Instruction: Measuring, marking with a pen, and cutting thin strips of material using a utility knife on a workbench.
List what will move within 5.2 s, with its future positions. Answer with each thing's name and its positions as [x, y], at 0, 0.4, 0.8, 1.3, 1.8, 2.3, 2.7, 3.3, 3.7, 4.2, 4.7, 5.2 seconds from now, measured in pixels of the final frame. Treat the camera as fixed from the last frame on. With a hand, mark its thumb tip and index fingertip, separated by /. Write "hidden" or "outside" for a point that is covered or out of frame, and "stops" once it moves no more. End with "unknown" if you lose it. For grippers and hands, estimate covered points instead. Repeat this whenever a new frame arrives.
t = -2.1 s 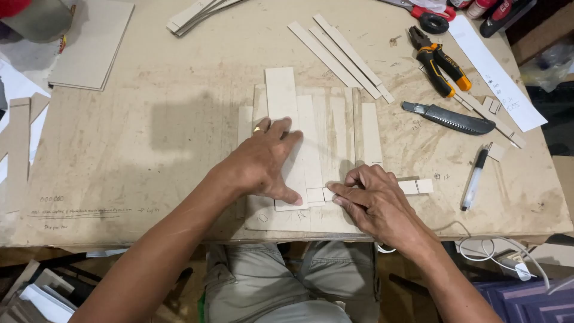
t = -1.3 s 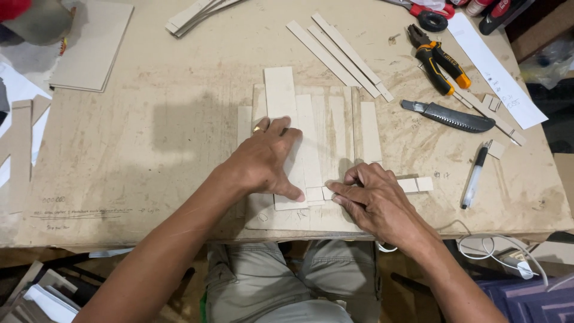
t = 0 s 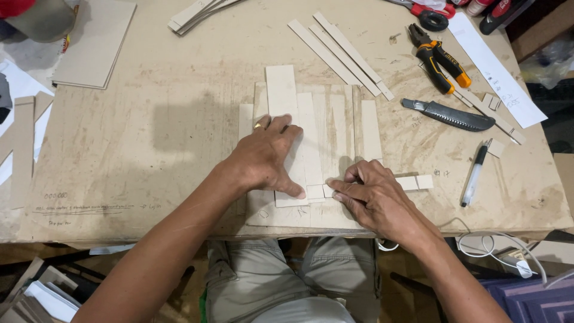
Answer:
narrow cardboard gauge strip with black marks: [370, 187] [368, 187] [368, 187] [369, 187] [374, 115] [353, 90] stops
left hand: [295, 198]/[297, 133] [296, 210]/[298, 134] [301, 214]/[299, 133] [301, 214]/[299, 134] [293, 187]/[294, 120] [299, 189]/[297, 112] [304, 198]/[297, 116] [301, 195]/[305, 119] stops
right hand: [337, 196]/[327, 187] [336, 196]/[327, 186] [336, 196]/[327, 185] [338, 196]/[328, 186] [343, 123]/[337, 115] [323, 101]/[315, 90] stops

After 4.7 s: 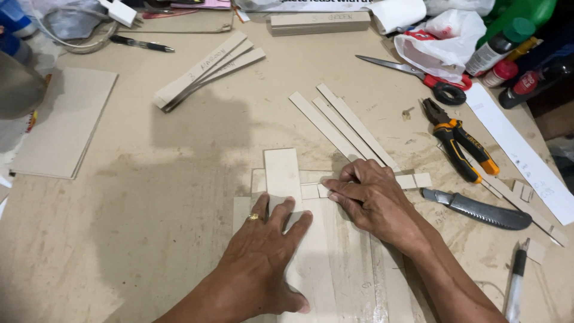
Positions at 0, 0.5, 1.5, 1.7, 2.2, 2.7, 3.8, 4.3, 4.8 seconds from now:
narrow cardboard gauge strip with black marks: [366, 186] [367, 186] [367, 187] [367, 186] [368, 186] [368, 187] [390, 233] [392, 289] [390, 286]
wide cardboard strip: [289, 239] [290, 237] [289, 238] [290, 238] [290, 238] [290, 238] [288, 242] [288, 250] [287, 252]
left hand: [307, 314]/[308, 214] [309, 312]/[309, 214] [307, 314]/[307, 215] [306, 313]/[308, 214] [306, 314]/[307, 214] [306, 313]/[307, 214] [300, 322]/[296, 221] outside/[297, 220] outside/[297, 222]
right hand: [332, 197]/[323, 184] [333, 197]/[321, 184] [332, 197]/[323, 185] [332, 198]/[322, 184] [333, 198]/[322, 185] [333, 198]/[322, 186] [355, 259]/[348, 251] [354, 322]/[345, 302] [352, 321]/[343, 305]

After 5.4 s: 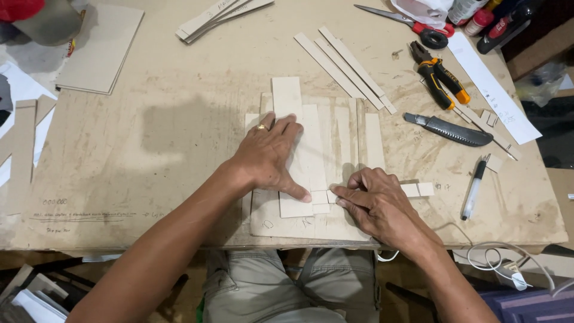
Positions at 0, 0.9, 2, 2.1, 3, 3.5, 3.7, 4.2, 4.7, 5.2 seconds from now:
narrow cardboard gauge strip with black marks: [373, 193] [373, 198] [374, 197] [375, 197] [403, 160] stops
gray utility knife: [449, 130] [449, 130] [449, 130] [449, 130] [454, 131] [387, 162] [340, 151] [308, 126] [302, 126] [320, 230]
left hand: [303, 204]/[299, 132] [311, 224]/[301, 136] [311, 222]/[300, 137] [312, 222]/[300, 137] [298, 192]/[301, 136] [302, 198]/[300, 129] [301, 198]/[300, 127] [302, 199]/[299, 126] stops
right hand: [343, 204]/[334, 196] [340, 209]/[332, 199] [343, 209]/[334, 200] [342, 209]/[333, 201] [451, 145]/[452, 122] [382, 178]/[392, 149] [340, 164]/[349, 135] [312, 139]/[314, 112] [307, 135]/[310, 109] [322, 257]/[329, 216]

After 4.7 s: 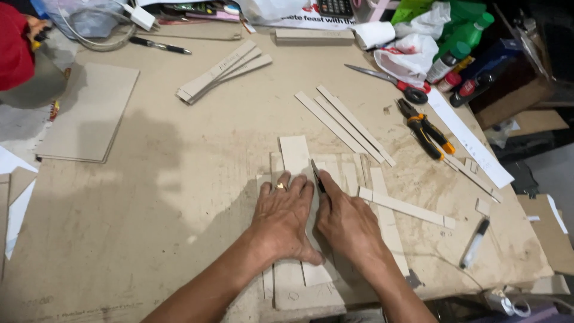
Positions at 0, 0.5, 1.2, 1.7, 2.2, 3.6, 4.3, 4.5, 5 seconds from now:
gray utility knife: [323, 191] [349, 296] [344, 211] [327, 191] [324, 189] [336, 200] [324, 193] [330, 221] [353, 311]
left hand: [321, 266]/[311, 182] [323, 266]/[310, 193] [322, 266]/[311, 186] [322, 267]/[311, 181] [321, 266]/[310, 182] [324, 266]/[312, 184] [319, 269]/[309, 189] [306, 260]/[307, 192] [323, 268]/[310, 194]
right hand: [328, 199]/[323, 170] outside/[351, 275] [347, 226]/[344, 193] [329, 201]/[326, 172] [328, 195]/[322, 168] [342, 210]/[337, 179] [330, 201]/[322, 174] [337, 232]/[326, 204] outside/[354, 293]

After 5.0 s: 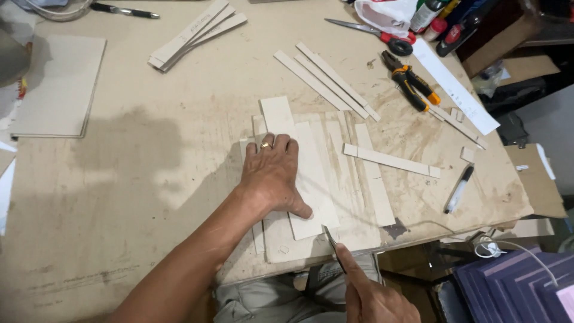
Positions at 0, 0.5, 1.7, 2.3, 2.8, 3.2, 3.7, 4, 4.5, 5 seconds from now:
gray utility knife: [340, 257] [347, 197] [341, 261] [338, 189] [365, 186] [404, 130] stops
gray and black pen: [459, 188] [459, 188] [459, 188] [459, 188] [459, 188] [453, 190] [444, 193] [440, 199] [349, 211] [336, 206]
cardboard strips labeled 2 MAROON: [316, 174] [316, 174] [316, 174] [315, 183] [280, 186] [296, 194] [309, 203] stops
left hand: [309, 220]/[293, 152] [307, 219]/[294, 152] [309, 219]/[293, 153] [307, 220]/[288, 142] [289, 222]/[304, 224] [285, 237]/[285, 217] [303, 242]/[295, 216] [283, 249]/[282, 233] [290, 248]/[289, 230] [289, 247]/[289, 232]
right hand: [351, 287]/[340, 242] [355, 217]/[350, 180] [353, 286]/[344, 243] [323, 214]/[345, 172] [367, 195]/[365, 164] [455, 161]/[464, 157] [447, 200]/[443, 178] [435, 216]/[421, 193] [321, 216]/[312, 203] [308, 214]/[303, 214]

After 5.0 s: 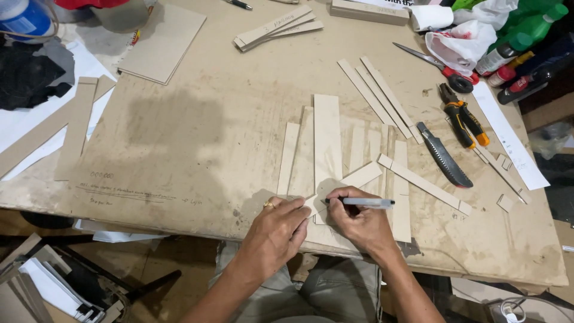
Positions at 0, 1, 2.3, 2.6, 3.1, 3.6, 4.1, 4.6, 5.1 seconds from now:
gray and black pen: [361, 202] [376, 190] [384, 186] [382, 183] [389, 181] [393, 178] [393, 177] [425, 194] [458, 223]
cardboard strips labeled 2 MAROON: [335, 192] [333, 194] [329, 197] [329, 197] [329, 196] [330, 197] [330, 196] [329, 191] [282, 39]
left hand: [307, 223]/[311, 210] [302, 225]/[305, 212] [302, 225]/[305, 212] [302, 224]/[305, 212] [300, 224]/[304, 212] [300, 223]/[303, 212] [299, 224]/[303, 212] [298, 221]/[301, 209] [256, 58]/[261, 59]
right hand: [333, 200]/[328, 200] [347, 196]/[341, 194] [354, 188]/[349, 185] [354, 187]/[351, 183] [360, 184]/[355, 187] [364, 181]/[359, 185] [367, 178]/[361, 180] [402, 189]/[399, 200] [424, 206]/[419, 209]

